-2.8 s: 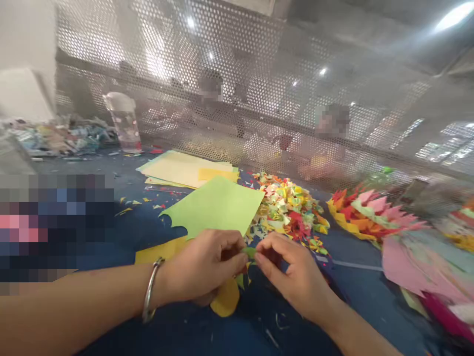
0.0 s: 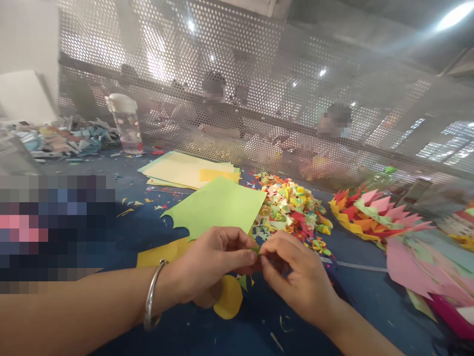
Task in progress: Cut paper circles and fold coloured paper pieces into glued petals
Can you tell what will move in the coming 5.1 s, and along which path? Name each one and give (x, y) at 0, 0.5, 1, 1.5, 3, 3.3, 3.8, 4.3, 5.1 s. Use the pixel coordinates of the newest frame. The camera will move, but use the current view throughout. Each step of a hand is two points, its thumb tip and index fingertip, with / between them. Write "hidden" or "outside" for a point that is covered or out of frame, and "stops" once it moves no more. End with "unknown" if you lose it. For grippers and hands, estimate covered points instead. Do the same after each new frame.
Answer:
small folded green paper piece: (256, 252) (257, 252) (258, 257) (258, 250) (256, 258) (257, 262) (258, 261) hidden hidden
left hand: (263, 258)/(256, 257) (255, 259)/(256, 260) (256, 265)/(256, 264) (258, 263)/(258, 262) (260, 268)/(255, 272) (255, 269)/(253, 278) (256, 267)/(252, 275) (263, 261)/(259, 278) (232, 324)/(238, 285)
right hand: (264, 258)/(264, 267) (261, 258)/(262, 265) (264, 256)/(266, 265) (264, 254)/(266, 259) (264, 261)/(266, 267) (266, 262)/(268, 271) (266, 263)/(269, 272) (266, 261)/(269, 270) (267, 267)/(269, 275)

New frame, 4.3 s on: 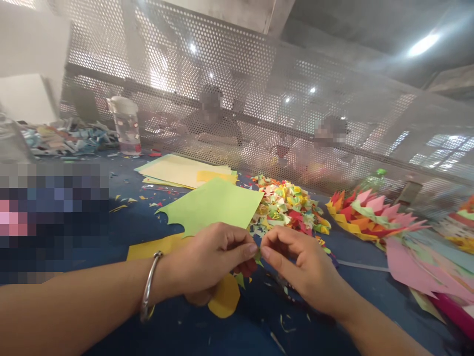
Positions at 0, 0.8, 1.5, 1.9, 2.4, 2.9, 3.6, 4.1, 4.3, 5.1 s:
yellow paper circle: (224, 298) (227, 290) (227, 294) (225, 292) (230, 278) (244, 247) (249, 250) (248, 250) (249, 249) (254, 251)
left hand: (261, 249)/(257, 269) (228, 319)/(234, 278) (224, 315)/(230, 278) (225, 310)/(233, 274) (222, 272)/(237, 261) (251, 243)/(244, 231) (259, 257)/(255, 251) (251, 256)/(251, 255) (254, 254)/(253, 254) (250, 257)/(251, 248)
right hand: (264, 250)/(267, 260) (265, 262)/(267, 270) (263, 258)/(266, 264) (258, 263)/(263, 272) (255, 265)/(259, 275) (257, 264)/(247, 254) (259, 253)/(264, 263) (259, 255)/(264, 262) (258, 252)/(262, 257) (260, 260)/(267, 270)

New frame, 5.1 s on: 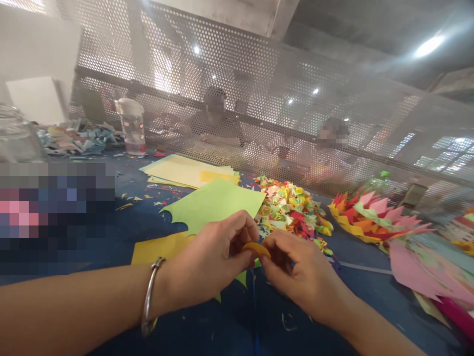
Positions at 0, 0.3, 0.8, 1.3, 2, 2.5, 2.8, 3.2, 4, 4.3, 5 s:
yellow paper circle: (256, 249) (254, 251) (252, 259) (252, 257) (246, 240) (247, 239) (250, 242) (252, 239) (256, 248) (257, 251) (259, 252)
left hand: (252, 255)/(253, 246) (252, 257)/(253, 240) (254, 262)/(252, 262) (255, 262)/(251, 267) (258, 234)/(247, 238) (260, 235)/(247, 244) (263, 238)/(256, 244) (266, 241)/(257, 240) (264, 248)/(261, 252) (265, 251)/(262, 255) (258, 256)/(260, 263)
right hand: (262, 258)/(269, 268) (264, 260)/(269, 269) (264, 266)/(266, 273) (262, 266)/(266, 273) (258, 258)/(251, 255) (259, 259)/(249, 255) (261, 259)/(254, 261) (262, 257)/(257, 258) (262, 247)/(264, 256) (264, 249)/(267, 255) (264, 251)/(266, 253)

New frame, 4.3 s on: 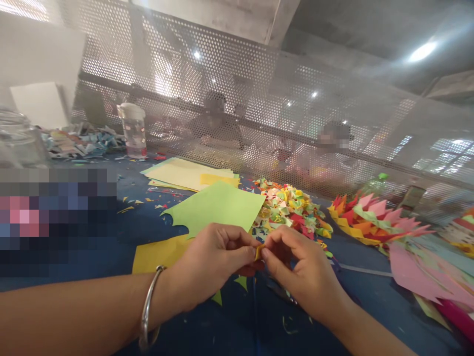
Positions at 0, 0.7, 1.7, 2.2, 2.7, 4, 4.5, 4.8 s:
yellow paper circle: (258, 253) (260, 254) (253, 253) (255, 254) (252, 254) (260, 245) (256, 242) (250, 236)
left hand: (266, 253)/(263, 258) (258, 258)/(260, 266) (262, 266)/(259, 269) (269, 263)/(251, 275) (262, 267)/(249, 274) (266, 246)/(261, 248) (256, 242)/(255, 239) (250, 236)/(249, 231)
right hand: (264, 252)/(267, 258) (264, 253)/(267, 255) (266, 253)/(268, 262) (266, 253)/(270, 263) (262, 258)/(266, 266) (267, 248)/(269, 257) (267, 252)/(265, 251) (269, 264)/(264, 264)

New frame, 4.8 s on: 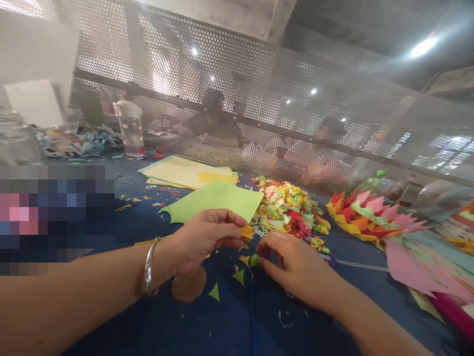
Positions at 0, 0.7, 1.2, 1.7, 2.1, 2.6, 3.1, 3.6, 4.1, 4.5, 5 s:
small folded green paper piece: (254, 260) (254, 238) (251, 240) (253, 243) (253, 244) (254, 244) (254, 246) (253, 241) (252, 242) stops
yellow paper circle: (247, 232) (249, 239) (246, 248) (247, 253) (250, 253) (249, 254) (250, 256) (249, 251) (248, 253) (249, 250) (246, 257)
left hand: (246, 232)/(246, 227) (252, 246)/(248, 232) (255, 241)/(248, 239) (254, 241)/(250, 240) (255, 241)/(248, 240) (255, 240)/(246, 240) (256, 240)/(249, 239) (256, 245)/(251, 238) (254, 241)/(249, 235) (252, 245)/(252, 242) (244, 250)/(252, 248)
right hand: (266, 260)/(261, 259) (263, 243)/(262, 250) (258, 248)/(256, 254) (261, 245)/(262, 246) (259, 245)/(261, 251) (258, 245)/(262, 251) (260, 243)/(262, 251) (260, 242)/(263, 251) (259, 245)/(260, 252) (257, 249)/(256, 247) (263, 242)/(263, 257)

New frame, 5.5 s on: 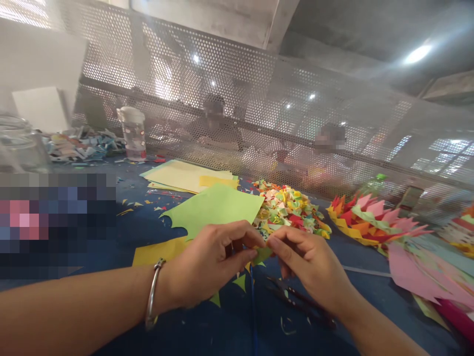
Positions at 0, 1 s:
small folded green paper piece: (261, 254) (244, 241)
yellow paper circle: (250, 264) (250, 232)
left hand: (257, 254)/(262, 256) (239, 237)/(241, 237)
right hand: (271, 241)/(269, 255) (316, 249)/(322, 257)

